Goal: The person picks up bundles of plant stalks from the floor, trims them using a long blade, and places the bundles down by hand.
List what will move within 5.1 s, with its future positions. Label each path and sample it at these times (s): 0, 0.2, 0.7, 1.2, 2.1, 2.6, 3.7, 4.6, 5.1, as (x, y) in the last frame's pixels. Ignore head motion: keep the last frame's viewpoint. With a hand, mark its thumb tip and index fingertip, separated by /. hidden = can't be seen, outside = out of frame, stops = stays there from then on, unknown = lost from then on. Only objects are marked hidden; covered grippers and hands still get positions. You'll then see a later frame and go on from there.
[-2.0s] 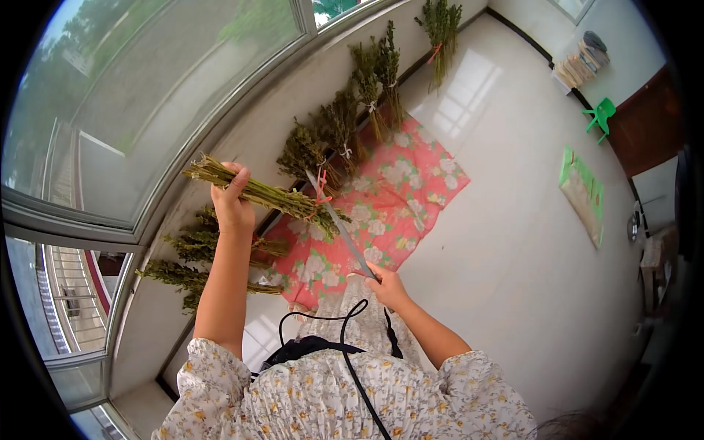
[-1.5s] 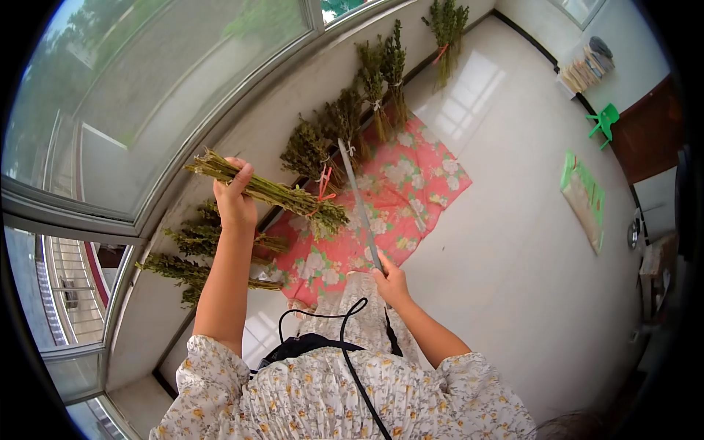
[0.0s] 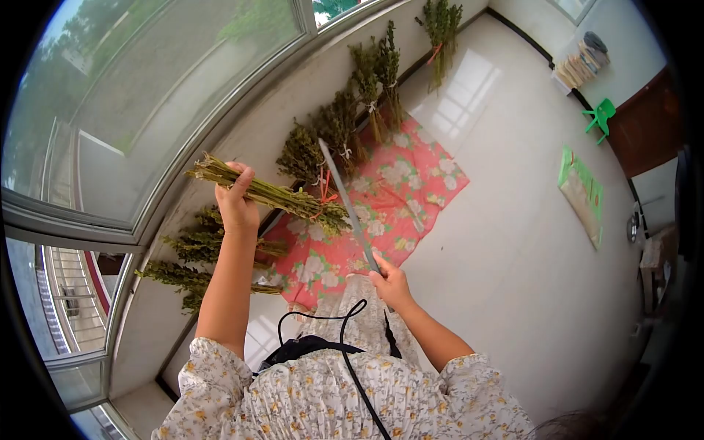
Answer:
long grey metal blade: (350, 209) (338, 217) (336, 193) (318, 219) (373, 201) (337, 237) (339, 235) (373, 280) (301, 173)
slim stalk bundle with orange-red tie: (275, 196) (272, 196) (272, 191) (274, 196) (256, 193) (253, 195) (256, 199) (233, 198) (234, 224)
left hand: (249, 170)/(236, 170) (251, 170)/(237, 169) (250, 169)/(238, 168) (250, 172)/(237, 171) (225, 171)/(212, 171) (226, 168)/(215, 170) (238, 172)/(226, 173) (183, 189)/(175, 192) (113, 269)/(115, 265)
right hand: (371, 274)/(374, 255) (366, 278)/(367, 259) (364, 267)/(366, 243) (357, 283)/(354, 260) (387, 268)/(391, 246) (368, 281)/(370, 262) (371, 280)/(372, 261) (373, 271)/(373, 262) (339, 204)/(325, 211)

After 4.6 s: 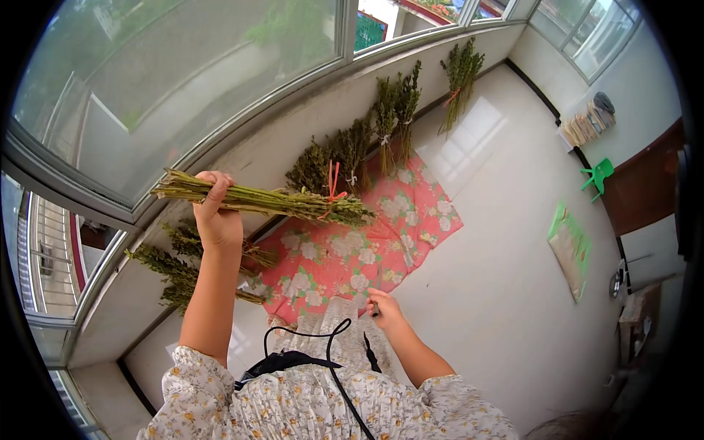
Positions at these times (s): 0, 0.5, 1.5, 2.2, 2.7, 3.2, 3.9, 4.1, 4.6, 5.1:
long grey metal blade: (367, 304) (327, 192) hidden (299, 209) (293, 232) (303, 231) (335, 233) (338, 236) (357, 251) (374, 262)
slim stalk bundle with orange-red tie: (269, 202) (272, 226) (249, 223) (183, 309) (185, 286) (178, 285) stops
left hand: (220, 183)/(210, 183) (120, 245)/(123, 241) (201, 259)/(172, 235) (162, 318)/(155, 313) (171, 293)/(163, 292) (168, 294)/(150, 291) (160, 291)/(143, 292) (172, 279)/(160, 274) (228, 239)/(215, 247) (224, 231)/(214, 238)
right hand: (369, 295)/(370, 287) (357, 228)/(342, 232) (250, 276)/(243, 256) (301, 291)/(300, 267) (292, 299)/(296, 277) (300, 301)/(303, 282) (327, 299)/(331, 280) (330, 302)/(334, 284) (341, 314)/(348, 297) (354, 320)/(361, 304)

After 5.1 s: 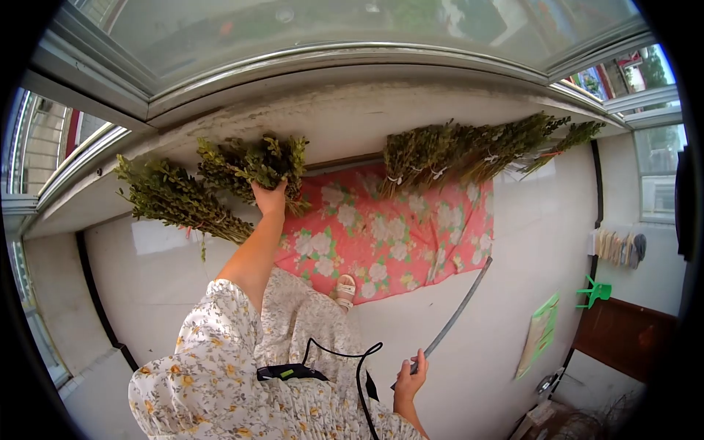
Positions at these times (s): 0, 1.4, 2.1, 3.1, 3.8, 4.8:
long grey metal blade: (455, 316) hidden hidden (447, 316) (472, 299) (455, 297)
thick stalk bundle with red tie: (277, 170) (445, 277) (351, 238) (402, 218) (438, 239) (443, 244)
left hand: (284, 178)/(263, 178) (485, 355)/(509, 313) (333, 314)/(331, 231) (469, 243)/(455, 219) (500, 257)/(488, 233) (511, 272)/(504, 248)
right hand: (406, 364)/(420, 351) (456, 310)/(472, 295) (458, 289)/(449, 283) (437, 364)/(445, 347) (440, 368)/(446, 352) (437, 364)/(444, 346)

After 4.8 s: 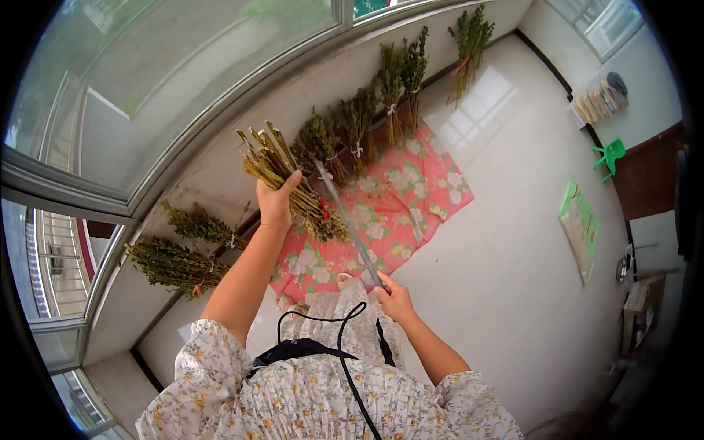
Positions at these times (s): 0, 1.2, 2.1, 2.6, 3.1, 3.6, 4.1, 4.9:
long grey metal blade: (349, 224) (341, 239) (343, 232) (367, 222) (337, 237) (322, 128) (276, 139) (335, 228)
thick stalk bundle with red tie: (293, 189) (285, 190) (291, 190) (293, 191) (289, 191) (304, 192) (321, 212) (296, 195)
left hand: (298, 172)/(283, 162) (291, 174)/(276, 163) (291, 170)/(277, 162) (290, 170)/(276, 162) (289, 173)/(274, 164) (336, 205)/(320, 187) (326, 250)/(347, 195) (298, 175)/(284, 165)
right hand: (374, 291)/(373, 272) (367, 296)/(367, 279) (367, 298)/(369, 282) (375, 293)/(380, 276) (367, 296)/(366, 278) (318, 228)/(330, 187) (326, 234)/(325, 203) (368, 294)/(369, 270)

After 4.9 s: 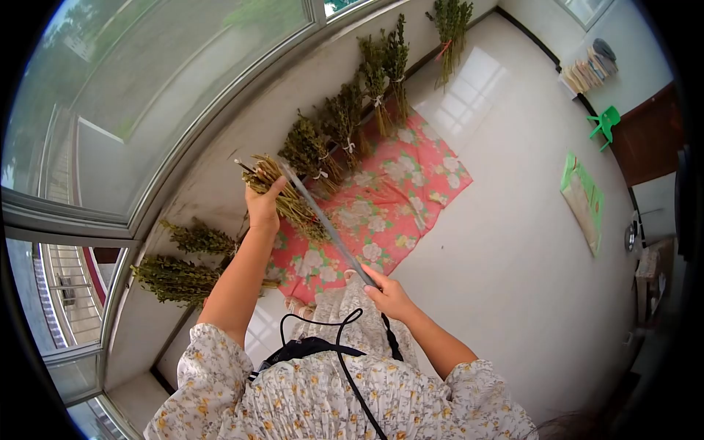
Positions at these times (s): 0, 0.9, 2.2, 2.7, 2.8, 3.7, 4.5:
long grey metal blade: (328, 227) (327, 219) (331, 219) (339, 211) (326, 223) (341, 228) (344, 232)
left hand: (284, 178)/(270, 170) (281, 173)/(269, 167) (279, 172)/(267, 166) (277, 173)/(267, 166) (276, 173)/(265, 166) (258, 162)/(248, 159) (263, 164)/(251, 161)

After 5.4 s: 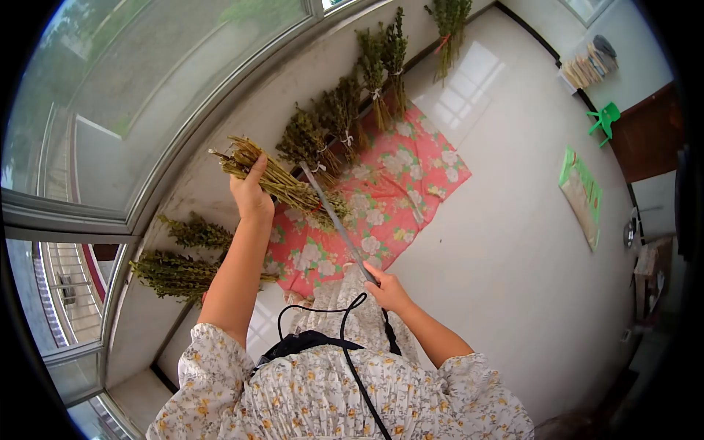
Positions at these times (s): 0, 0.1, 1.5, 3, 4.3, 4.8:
long grey metal blade: (336, 222) (349, 210) (338, 230) (344, 143) (331, 225) (335, 215)
thick stalk bundle with red tie: (282, 185) (282, 185) (284, 192) (299, 195) (289, 191) (300, 192)
left hand: (261, 157)/(250, 154) (261, 156)/(250, 152) (263, 163)/(252, 158) (285, 169)/(274, 165) (281, 171)/(266, 168) (284, 166)/(271, 165)
right hand: (370, 281)/(372, 260) (370, 281)/(371, 261) (375, 281)/(376, 260) (333, 240)/(348, 203) (368, 289)/(369, 265) (378, 282)/(377, 260)

